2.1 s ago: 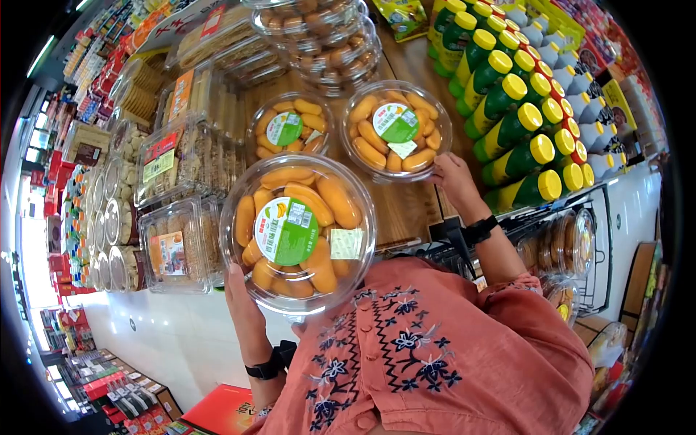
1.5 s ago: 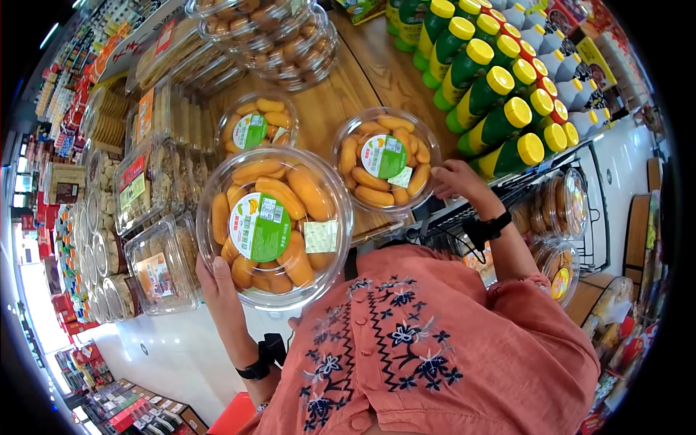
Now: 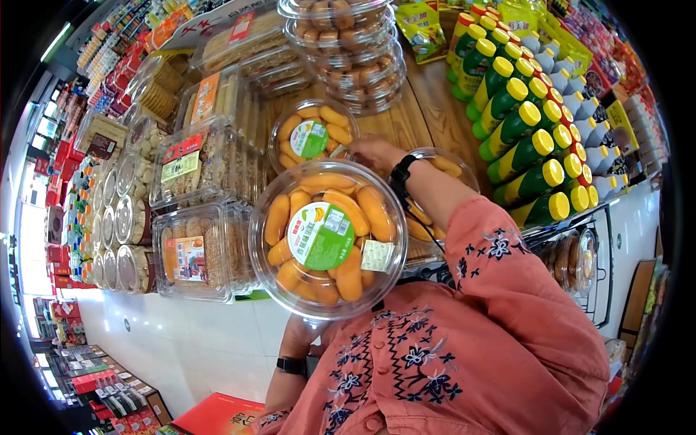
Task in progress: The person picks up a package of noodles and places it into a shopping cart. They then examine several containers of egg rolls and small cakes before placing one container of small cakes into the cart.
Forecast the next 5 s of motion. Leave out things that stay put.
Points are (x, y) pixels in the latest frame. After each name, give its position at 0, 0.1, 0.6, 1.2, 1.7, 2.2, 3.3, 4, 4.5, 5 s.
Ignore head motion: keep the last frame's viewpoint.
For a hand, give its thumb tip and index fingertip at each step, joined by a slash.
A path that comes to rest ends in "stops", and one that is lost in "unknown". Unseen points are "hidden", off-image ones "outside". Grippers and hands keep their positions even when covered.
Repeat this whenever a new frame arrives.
stack of round clear tubs of banana cakes: (328, 239) (329, 237) (327, 234) (320, 198) (305, 135) (305, 128) stops
round clear tub of banana cakes with green label and pale sticker: (435, 196) (435, 196) (435, 196) (435, 196) (435, 196) (423, 209) (355, 232) (371, 244) stops
round clear tub of banana cakes with green label: (314, 138) (313, 134) (338, 128) (411, 115) (466, 152) (483, 191) (451, 204) (431, 218) (418, 189) (425, 191)
left hand: (317, 303)/(322, 286) (319, 301)/(324, 282) (318, 291)/(329, 273) (316, 266)/(327, 248) (306, 206)/(316, 189) (401, 202)/(398, 209) (309, 223)/(299, 221) (378, 212)/(385, 195) (364, 195)/(374, 180) (381, 191)/(389, 181)
right hand: (345, 146)/(344, 148) (345, 144)/(344, 144) (383, 129)/(390, 128) (461, 132)/(463, 132) (505, 188)/(498, 181) (516, 230)/(509, 217) (487, 241)/(480, 228) (448, 272)/(445, 261) (530, 222)/(511, 221) (589, 344)/(578, 339)

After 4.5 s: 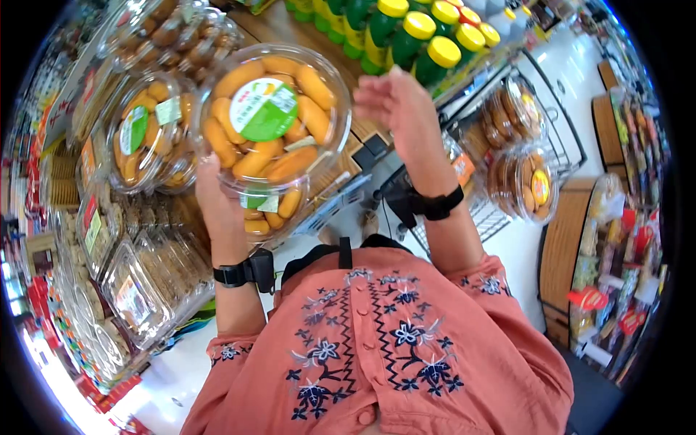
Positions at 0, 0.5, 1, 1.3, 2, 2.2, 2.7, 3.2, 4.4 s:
round clear tub of banana cakes with green label: (271, 119) (286, 116) (311, 123) (291, 121) (286, 106) (287, 105) (287, 103) (286, 106) (297, 111)
left hand: (210, 156)/(220, 137) (226, 143)/(237, 130) (244, 133)/(254, 116) (224, 137)/(233, 121) (231, 153)/(240, 140) (235, 152)/(242, 139) (234, 151)/(244, 138) (231, 156)/(239, 140) (284, 184)/(286, 157)
right hand: (395, 75)/(375, 88) (568, 174)/(547, 173) (380, 125)/(369, 117) (361, 131)/(344, 110) (357, 117)/(341, 96) (358, 116)/(343, 95) (358, 116)/(344, 93) (359, 119)/(345, 93) (366, 71)/(351, 65)

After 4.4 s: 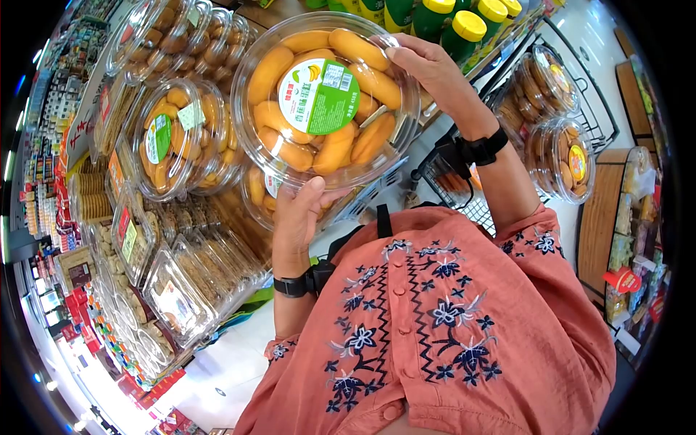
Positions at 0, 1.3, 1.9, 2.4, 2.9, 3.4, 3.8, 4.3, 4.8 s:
round clear tub of banana cakes with green label: (325, 101) (323, 88) (277, 90) (265, 118) (326, 95) (319, 58) (311, 41) stops
left hand: (320, 178)/(320, 149) (281, 135)/(296, 125) (263, 148)/(289, 116) (261, 165)/(285, 131) (271, 144)/(269, 126) (272, 88)/(276, 81) (280, 61)/(287, 60) (288, 66)/(295, 66) (242, 155)/(234, 149)
right hand: (392, 52)/(375, 48) (389, 70)/(376, 64) (329, 169)/(308, 121) (328, 203)/(303, 169) (392, 95)/(384, 95) (394, 79)/(384, 78) (408, 99)/(400, 97) (380, 123)/(373, 125) (346, 150)/(345, 153)

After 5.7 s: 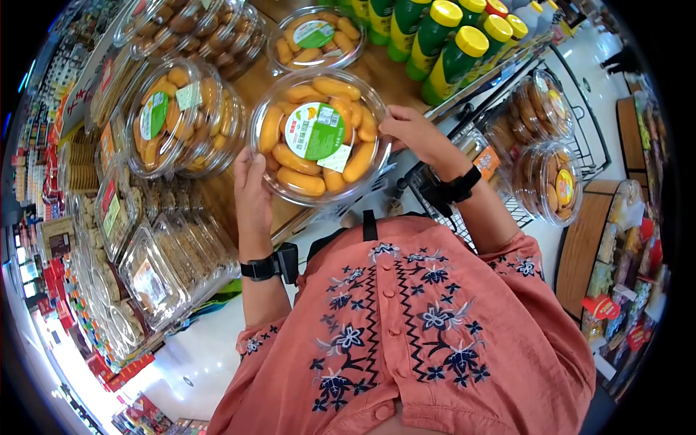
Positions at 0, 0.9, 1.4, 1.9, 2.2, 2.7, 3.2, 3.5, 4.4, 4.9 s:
round clear tub of banana cakes with green label and pale sticker: (319, 137) (358, 104) (351, 105) (349, 106) (333, 94) (269, 107) (263, 118) (264, 121) (330, 101) (315, 22)
left hand: (257, 157)/(256, 145) (287, 130)/(293, 111) (287, 137)/(288, 115) (282, 133)/(290, 118) (266, 131)/(290, 119) (272, 154)/(303, 131) (276, 160)/(306, 135) (275, 155)/(300, 130) (275, 119)/(276, 108) (271, 43)/(283, 45)
right hand: (381, 124)/(379, 129) (426, 95)/(429, 103) (418, 85)/(421, 94) (416, 83)/(419, 94) (392, 108)/(388, 88) (320, 224)/(283, 176) (312, 231)/(284, 198) (331, 217)/(300, 180) (394, 95)/(381, 88) (360, 30)/(353, 28)

